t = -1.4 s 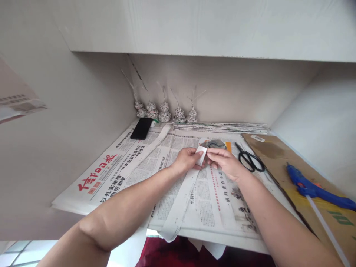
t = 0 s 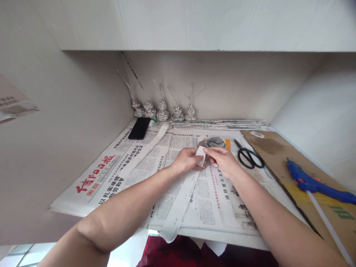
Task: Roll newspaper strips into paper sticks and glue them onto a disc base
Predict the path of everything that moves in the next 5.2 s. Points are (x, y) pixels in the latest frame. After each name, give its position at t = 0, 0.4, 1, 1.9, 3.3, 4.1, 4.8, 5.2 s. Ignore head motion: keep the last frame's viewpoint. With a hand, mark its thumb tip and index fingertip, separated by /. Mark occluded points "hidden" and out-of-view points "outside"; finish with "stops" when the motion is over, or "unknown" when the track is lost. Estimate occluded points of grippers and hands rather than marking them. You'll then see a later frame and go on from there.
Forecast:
white newspaper strip with green edge: (184, 193) (184, 193) (185, 193) (186, 193) (189, 194) stops
left hand: (206, 156)/(208, 157) (205, 155)/(207, 156) (207, 154)/(208, 157) (209, 162)/(208, 160) (210, 162)/(211, 162) (213, 161)/(212, 165) (213, 164)/(213, 165) (214, 167)/(214, 168)

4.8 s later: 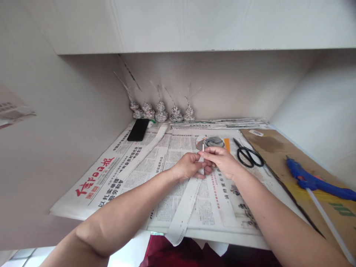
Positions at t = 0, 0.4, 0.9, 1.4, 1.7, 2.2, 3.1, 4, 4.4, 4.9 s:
left hand: (211, 164)/(212, 165) (212, 167)/(213, 168) (213, 168)/(213, 167) (214, 166)/(214, 167) (214, 166)/(214, 168) (215, 166)/(213, 169) (216, 167)/(212, 172) stops

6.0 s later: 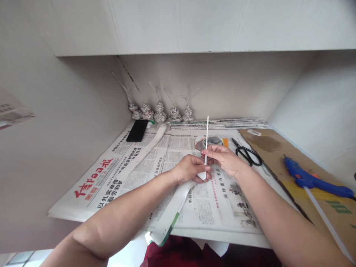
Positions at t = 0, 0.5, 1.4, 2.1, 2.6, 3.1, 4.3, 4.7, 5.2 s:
white newspaper strip with green edge: (188, 185) (189, 184) (194, 183) (197, 181) (199, 180) (202, 180) stops
left hand: (214, 167)/(212, 174) (214, 166)/(211, 171) (216, 167)/(211, 173) (216, 167)/(212, 172) (216, 167)/(212, 172) (217, 168)/(214, 174) (216, 172)/(212, 169) stops
right hand: (204, 151)/(205, 154) (204, 152)/(204, 155) (205, 148)/(204, 151) (207, 147)/(202, 150) (210, 148)/(206, 140) (211, 145)/(210, 146) (203, 148)/(201, 153) (204, 147)/(203, 152) (205, 150)/(202, 152)

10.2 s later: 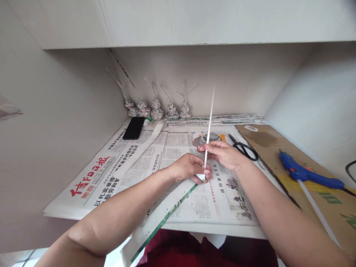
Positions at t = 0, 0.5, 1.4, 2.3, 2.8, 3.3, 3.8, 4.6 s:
white newspaper strip with green edge: (202, 176) (202, 175) (203, 167) (206, 155) (206, 150) (203, 139) (204, 136) (209, 129)
left hand: (214, 172)/(212, 172) (214, 172)/(212, 172) (213, 170)/(211, 170) (213, 171)/(211, 170) (212, 169)/(210, 169) (209, 163)/(207, 163) stops
right hand: (205, 145)/(202, 148) (206, 144)/(204, 147) (205, 144)/(201, 148) (210, 142)/(208, 140) (206, 134)/(209, 138) (209, 130)/(213, 117) (201, 139)/(199, 143) (205, 141)/(201, 143)

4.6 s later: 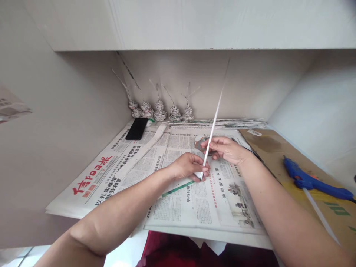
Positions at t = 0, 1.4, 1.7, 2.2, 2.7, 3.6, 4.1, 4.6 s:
white newspaper strip with green edge: (212, 132) (216, 124) (219, 122) (226, 120) (226, 120) (224, 121) (227, 119) (264, 116)
left hand: (211, 170)/(210, 169) (211, 171)/(209, 170) (211, 171)/(210, 170) (210, 172)/(210, 171) (210, 174)/(211, 173) (208, 175)/(208, 173) (206, 171)/(206, 169) (192, 147)/(188, 146)
right hand: (207, 144)/(204, 146) (208, 146)/(204, 145) (208, 143)/(206, 145) (210, 147)/(205, 147) (212, 147)/(210, 148) (212, 143)/(210, 146) (210, 142)/(209, 143) (216, 131)/(212, 135)

